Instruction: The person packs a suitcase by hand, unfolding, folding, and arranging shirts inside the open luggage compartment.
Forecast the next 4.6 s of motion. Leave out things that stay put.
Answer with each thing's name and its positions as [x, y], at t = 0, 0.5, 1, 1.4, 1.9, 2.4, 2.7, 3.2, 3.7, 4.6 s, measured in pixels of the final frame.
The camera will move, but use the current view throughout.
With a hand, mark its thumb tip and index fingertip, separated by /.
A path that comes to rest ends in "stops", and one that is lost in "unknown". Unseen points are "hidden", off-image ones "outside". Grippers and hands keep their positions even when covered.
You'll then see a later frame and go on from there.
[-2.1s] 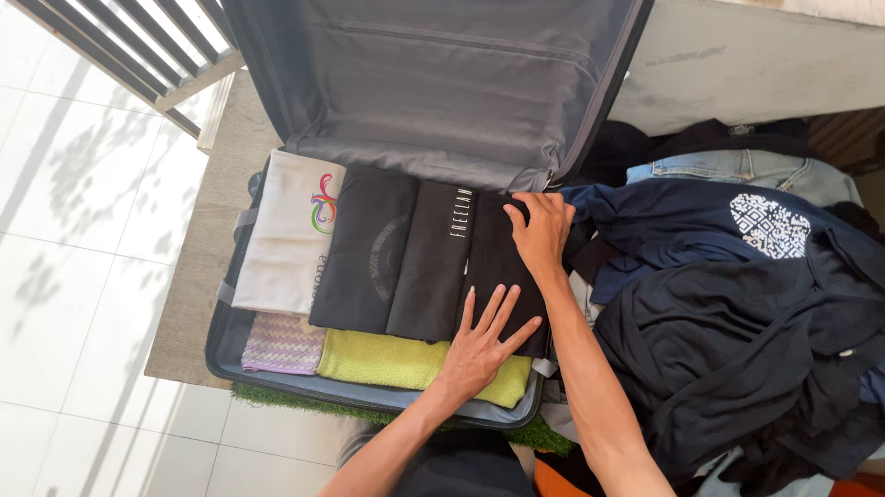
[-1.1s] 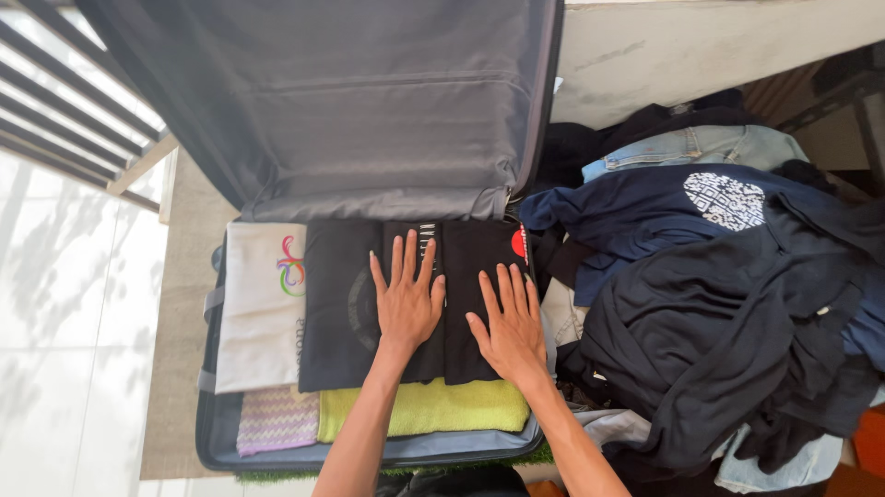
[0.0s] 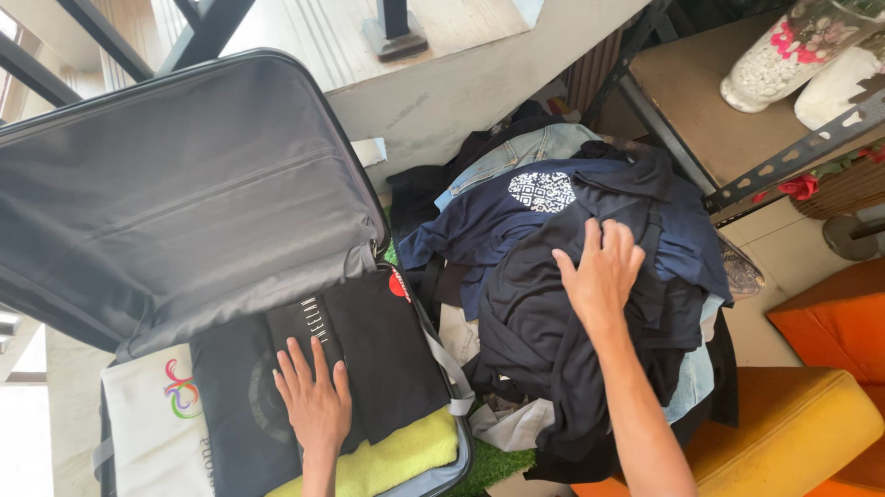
plain black T-shirt: [574, 297] [566, 298] [554, 318] [550, 324] [490, 475] outside outside outside outside outside
left hand: [339, 365]/[312, 339] [341, 368]/[316, 343] [329, 381]/[312, 354] [328, 438]/[313, 407] outside outside outside outside outside outside
right hand: [555, 250]/[585, 223] [591, 239]/[597, 235] [566, 286]/[565, 278] [515, 349]/[541, 320] outside outside outside outside outside [533, 470]/[529, 459]

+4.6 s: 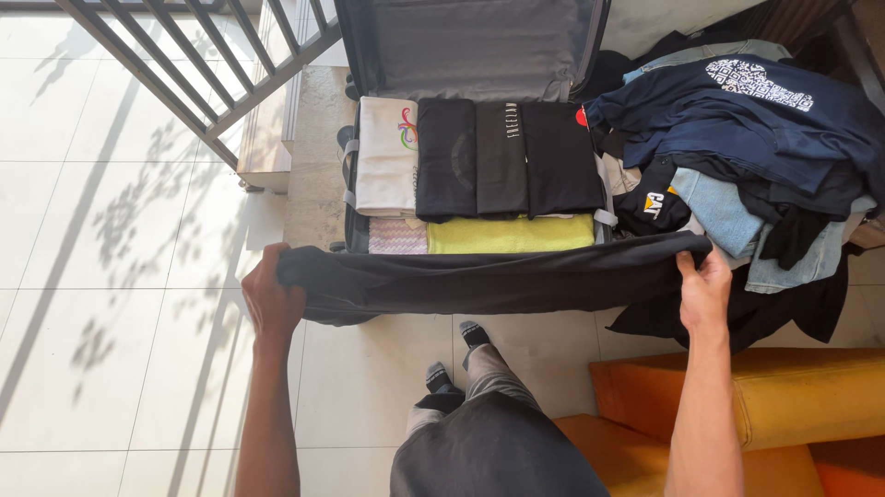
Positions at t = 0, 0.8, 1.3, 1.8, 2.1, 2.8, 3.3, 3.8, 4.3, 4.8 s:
plain black T-shirt: [491, 280] [534, 243] [523, 201] [538, 160] [526, 192] [530, 206] [530, 170] [526, 184] [520, 194] [525, 176]
left hand: [287, 276]/[287, 248] [302, 170]/[295, 153] [337, 132]/[331, 104] [361, 94]/[355, 60] [378, 132]/[383, 104] [395, 121]/[396, 105] [377, 87]/[390, 39] [386, 99]/[391, 74] [402, 102]/[394, 83] [403, 82]/[394, 63]
right hand: [679, 250]/[680, 241] [806, 201]/[802, 198] [743, 158]/[742, 133] [751, 65]/[762, 49] [694, 106]/[699, 95] [674, 138]/[679, 122] [737, 81]/[739, 66] [696, 78]/[697, 69] [679, 110]/[683, 100] [667, 90]/[666, 83]

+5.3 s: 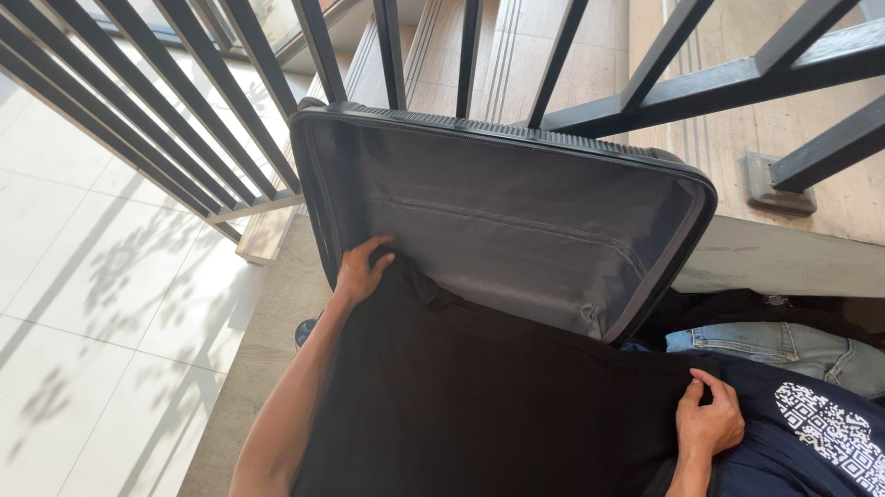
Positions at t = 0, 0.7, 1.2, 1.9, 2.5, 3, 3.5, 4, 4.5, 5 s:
plain black T-shirt: [491, 407] [482, 423] [462, 452] [474, 448] [473, 441] [460, 450] [462, 470] [452, 493] [464, 477] outside
left hand: [394, 261]/[388, 239] [340, 327]/[318, 306] [288, 364]/[287, 368] [341, 302]/[333, 293] [363, 288]/[374, 281] [295, 373]/[283, 356] outside/[237, 493] outside outside outside
right hand: [696, 381]/[691, 378] [684, 382]/[688, 373] [549, 368]/[563, 356] [532, 354]/[535, 339] [540, 327]/[545, 322] [533, 392]/[554, 370] [491, 489]/[527, 457] outside outside outside

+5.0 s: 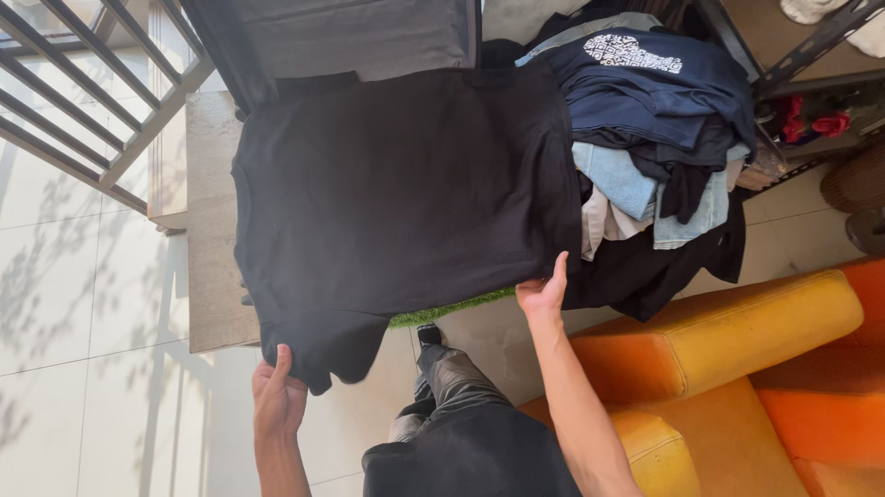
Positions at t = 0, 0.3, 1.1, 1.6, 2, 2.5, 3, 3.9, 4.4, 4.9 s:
plain black T-shirt: [401, 193] [408, 213] [409, 215] [411, 216] [398, 203] [385, 184] [399, 153] [430, 133] [433, 140] [424, 147]
left hand: [281, 345]/[295, 333] [269, 345]/[281, 329] [315, 374]/[318, 360] [282, 368]/[278, 350] [254, 343]/[249, 322] [231, 281]/[234, 266] [252, 197]/[252, 191] [378, 147]/[365, 129] [577, 198]/[573, 150] [565, 155]/[554, 134]
right hand: [566, 252]/[543, 246] [597, 236]/[575, 224] [604, 266]/[592, 263] [629, 250]/[630, 256] [633, 225]/[632, 230] [618, 183]/[619, 191] [597, 159]/[598, 165] [592, 182]/[614, 180] [590, 170]/[600, 160] [566, 189]/[564, 182]

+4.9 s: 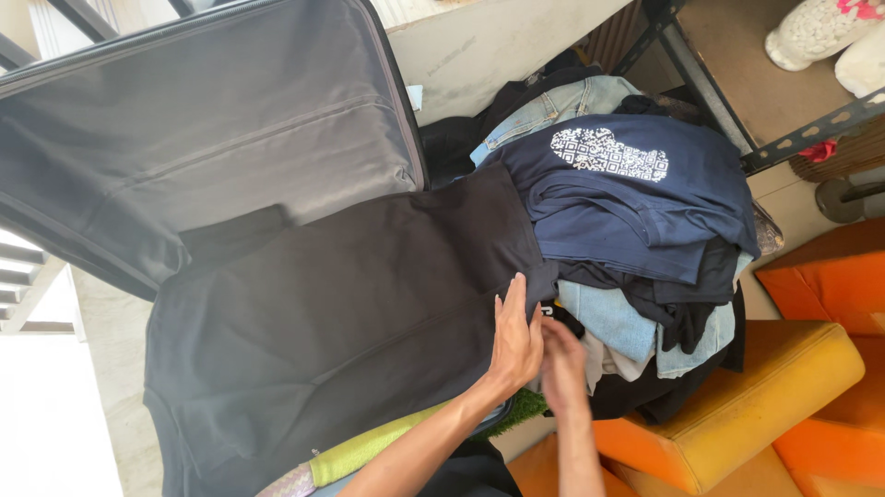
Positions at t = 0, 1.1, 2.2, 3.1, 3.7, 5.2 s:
plain black T-shirt: [353, 318] [359, 317] [319, 326] [342, 318] [361, 312] [358, 302]
left hand: [536, 310]/[519, 275] [578, 337]/[560, 286] [181, 478]/[160, 473] [153, 433]/[136, 437] [143, 429]/[144, 430] [163, 492]/[112, 457]
right hand: [541, 331]/[538, 314] [563, 239]/[534, 239] [400, 321]/[407, 293] [257, 417]/[258, 398] [249, 412]/[255, 378] [267, 407]/[272, 381]

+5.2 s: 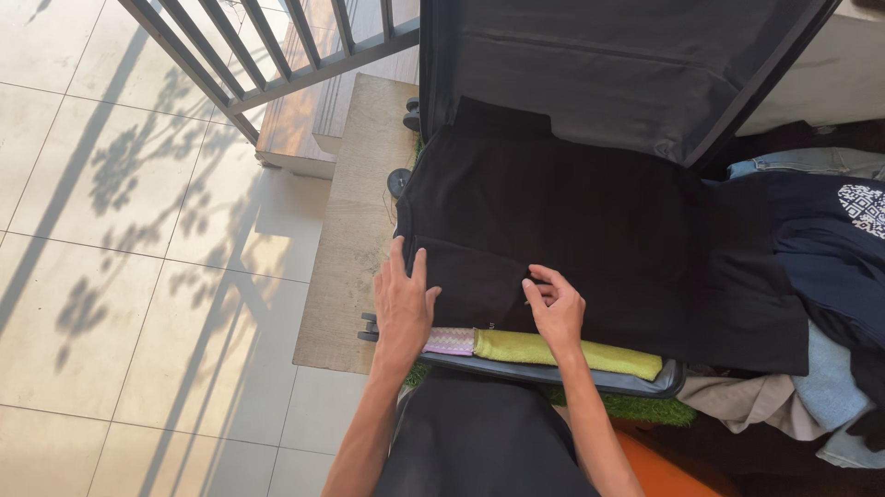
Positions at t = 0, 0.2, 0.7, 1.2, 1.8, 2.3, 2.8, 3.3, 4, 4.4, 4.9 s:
plain black T-shirt: [588, 242] [584, 246] [584, 246] [584, 246] [584, 246] [584, 246] [584, 246] [578, 256] [567, 265] [561, 257] [576, 256]
left hand: [432, 302]/[417, 252] [470, 280]/[464, 246] [461, 294]/[453, 246] [446, 281]/[435, 236] [434, 271]/[426, 236] [443, 261]/[429, 230] [501, 227]/[484, 192] [480, 130]/[463, 130] [473, 140]/[454, 147] [474, 124]/[455, 117] [481, 93]/[458, 85]
right hand: [522, 283]/[528, 265] [508, 280]/[510, 262] [475, 285]/[490, 247] [472, 287]/[490, 249] [525, 298]/[540, 254] [676, 240]/[695, 213] [720, 232]/[755, 211] [736, 173]/[741, 171] [701, 202]/[712, 181] [690, 209]/[696, 192] [727, 200]/[733, 191]

